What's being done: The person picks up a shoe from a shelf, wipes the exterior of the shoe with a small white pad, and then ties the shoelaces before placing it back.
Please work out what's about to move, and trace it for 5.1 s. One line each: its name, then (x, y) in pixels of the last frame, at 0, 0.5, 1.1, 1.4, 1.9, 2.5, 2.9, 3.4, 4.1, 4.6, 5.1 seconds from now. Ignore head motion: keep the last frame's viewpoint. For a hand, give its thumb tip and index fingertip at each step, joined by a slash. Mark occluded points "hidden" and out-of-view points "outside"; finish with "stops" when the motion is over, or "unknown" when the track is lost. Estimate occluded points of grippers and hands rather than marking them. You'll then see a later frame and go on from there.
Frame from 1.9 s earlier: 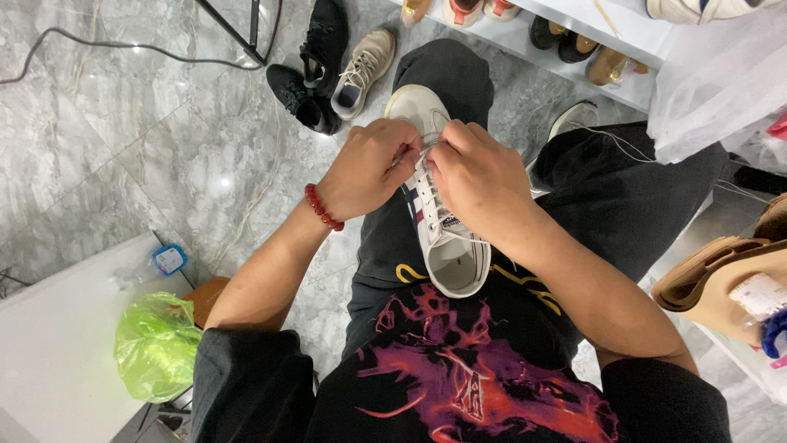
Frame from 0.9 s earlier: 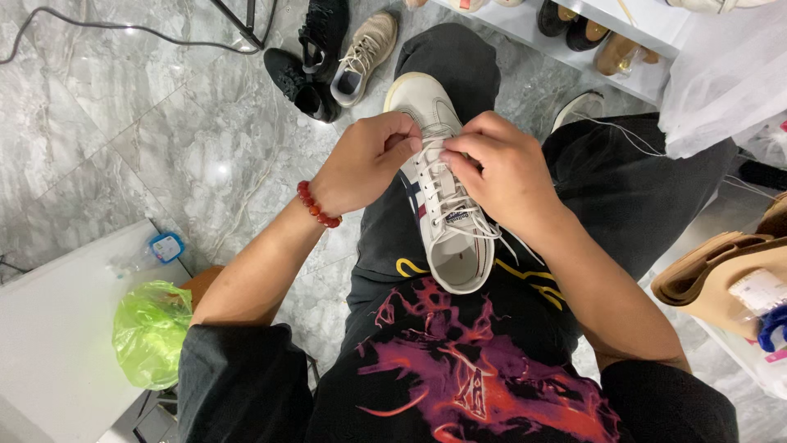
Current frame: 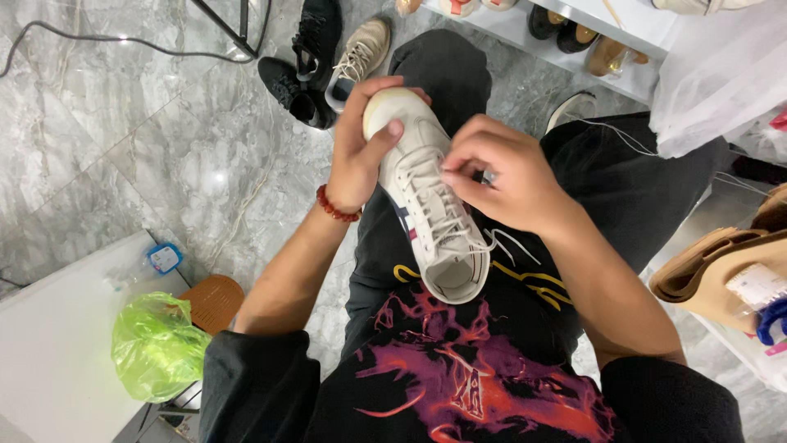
white sneaker with navy and red stripes: (427, 194) (447, 211) (455, 214) (456, 215) (460, 212) (463, 212) (461, 205) (431, 172) stops
left hand: (403, 118)/(398, 81) (444, 163)/(440, 110) (469, 156)/(464, 103) (473, 162)/(472, 110) (472, 159)/(473, 105) (474, 156)/(477, 102) (460, 150)/(431, 94) (406, 154)/(400, 147) (412, 163)/(409, 149) (416, 169)/(415, 161) (413, 169)/(411, 151)
right hand: (445, 179)/(450, 169) (473, 221)/(472, 211) (481, 224)/(470, 212) (477, 236)/(483, 229) (479, 222)/(479, 214) (497, 223)/(504, 211) (484, 215)/(484, 205) (440, 154)/(444, 146) (444, 158)/(446, 148) (445, 170)/(445, 159) (448, 168)/(448, 158)

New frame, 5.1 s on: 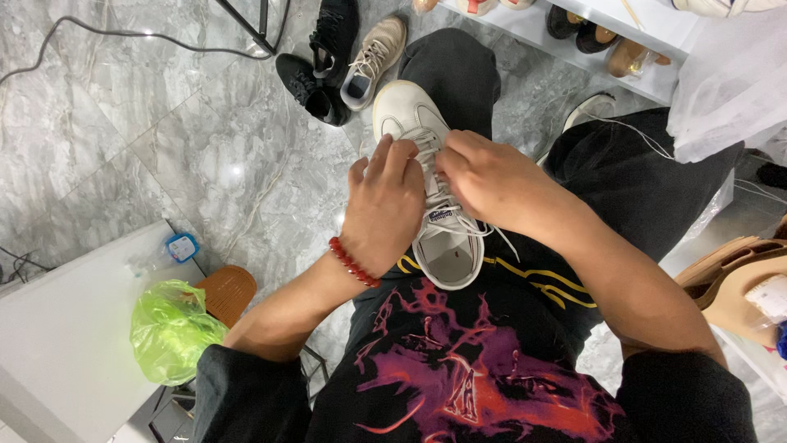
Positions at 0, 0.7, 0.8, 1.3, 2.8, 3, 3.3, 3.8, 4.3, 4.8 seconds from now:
left hand: (415, 182)/(413, 164) (417, 193)/(415, 190) (413, 189)/(411, 181) (409, 190)/(407, 178) (419, 214)/(415, 209) (415, 221)/(415, 210) (412, 219)/(412, 209) (413, 208)/(408, 207) (413, 210)/(410, 206) (427, 221)/(420, 210)
right hand: (451, 181)/(451, 171) (449, 198)/(449, 188) (447, 196)/(448, 189) (458, 186)/(464, 176) (466, 206)/(470, 197) (464, 208)/(466, 194) (467, 207)/(465, 186) (450, 227)/(454, 214) (457, 210)/(460, 208) (474, 218)/(475, 217)

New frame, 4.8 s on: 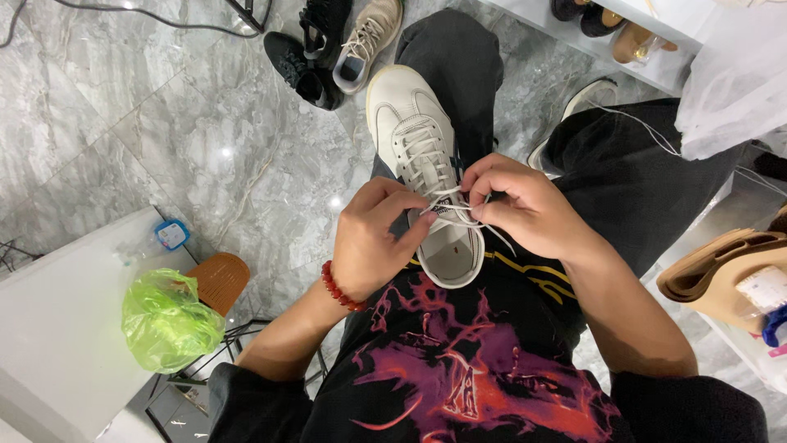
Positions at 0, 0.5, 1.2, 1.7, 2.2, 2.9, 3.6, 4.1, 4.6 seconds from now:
left hand: (428, 215)/(421, 204) (424, 215)/(421, 208) (413, 229)/(409, 218) (401, 212)/(402, 204) (440, 211)/(440, 207) (438, 203)/(442, 197) (459, 196)/(466, 193) (447, 196)/(463, 188) (440, 203)/(456, 187)
right hand: (476, 210)/(478, 209) (473, 210)/(473, 194) (464, 219)/(468, 207) (473, 204)/(475, 198) (473, 203)/(479, 199) (472, 194)/(485, 189) (474, 246)/(475, 242) (455, 299)/(457, 288) (457, 269)/(466, 254)

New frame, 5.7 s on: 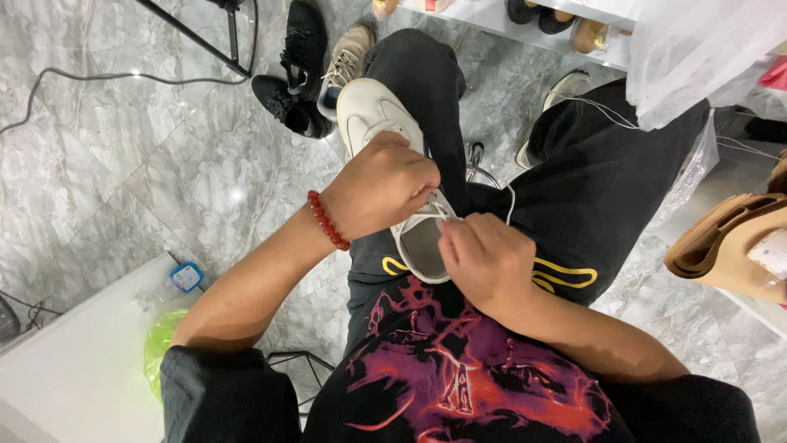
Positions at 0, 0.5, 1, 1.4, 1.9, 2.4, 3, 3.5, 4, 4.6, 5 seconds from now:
white sneaker with navy and red stripes: (397, 180) (403, 177) (396, 184) (419, 237) (440, 242) (444, 237) (444, 238) (444, 239) (446, 240) (444, 241) (442, 233)
left hand: (429, 191)/(421, 189) (419, 205)/(420, 204) (408, 194)/(417, 187) (412, 227)/(417, 219) (454, 246)/(460, 242) (464, 234)/(460, 232) (456, 227)/(477, 220) (459, 224)/(464, 217) (454, 224)/(480, 220) (461, 230)/(484, 221) (426, 267)/(453, 213)
right hand: (445, 225)/(454, 232) (433, 276)/(435, 268) (454, 251)/(466, 242) (451, 208)/(439, 197) (501, 229)/(502, 223) (499, 237)/(501, 224) (477, 232)/(484, 217) (483, 235)/(492, 228) (493, 242)/(502, 234) (526, 241)/(531, 228) (483, 232)/(481, 219)

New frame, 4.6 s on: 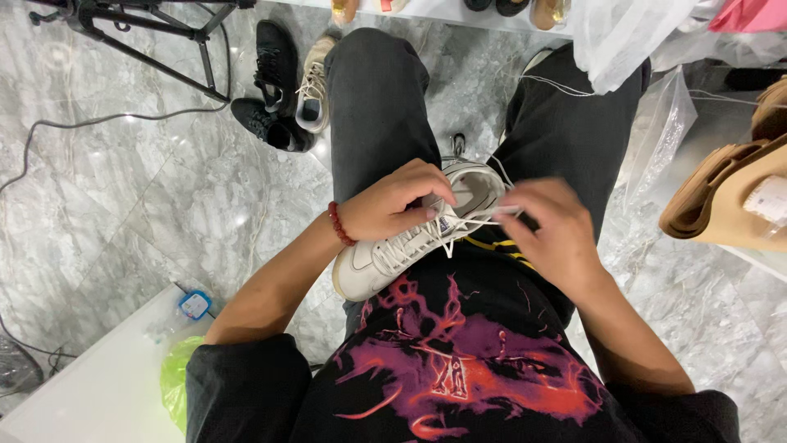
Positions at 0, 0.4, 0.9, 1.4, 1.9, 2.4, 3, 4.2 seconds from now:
white sneaker with navy and red stripes: (418, 231) (415, 224) (394, 219) (385, 220) (384, 222) (390, 227) (391, 225) (397, 223)
left hand: (434, 218)/(453, 206) (406, 260)/(420, 202) (372, 259)/(385, 194) (387, 253)/(401, 226) (398, 243)/(397, 236) (399, 253)/(394, 249) (408, 253)/(398, 252) (413, 261)/(401, 252)
right hand: (498, 219)/(500, 205) (456, 217)/(452, 205) (475, 183)/(475, 176) (438, 227)/(422, 224) (432, 231)/(425, 224) (429, 244)/(421, 236) (439, 224)/(440, 219) (464, 245)/(464, 235)

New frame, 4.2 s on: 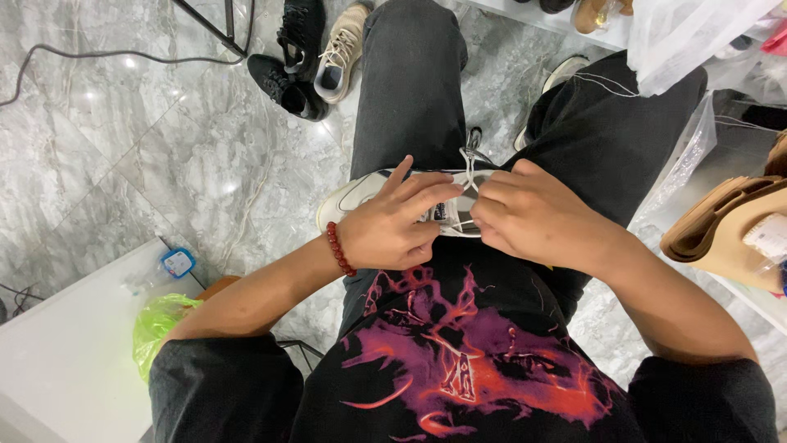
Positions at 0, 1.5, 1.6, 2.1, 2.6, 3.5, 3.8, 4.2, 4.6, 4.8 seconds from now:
white sneaker with navy and red stripes: (418, 206) (419, 200) (419, 199) (423, 198) (424, 201) (417, 209) (397, 177) (417, 213) (400, 240) (401, 207)
left hand: (427, 246)/(417, 236) (433, 234)/(433, 230) (430, 230)/(435, 228) (438, 230)/(444, 215) (438, 234)/(442, 214) (379, 240)/(373, 184) (365, 217)/(341, 150) (493, 190)/(498, 172) (431, 107)/(477, 98) (421, 107)/(486, 85)
right hand: (484, 237)/(486, 226) (486, 217)/(491, 208) (485, 221)/(489, 214) (485, 184)/(495, 174) (512, 168)/(498, 160) (487, 209)/(480, 200) (534, 232)/(526, 226) (539, 200)/(540, 205) (472, 130)/(454, 92) (413, 153)/(397, 123)

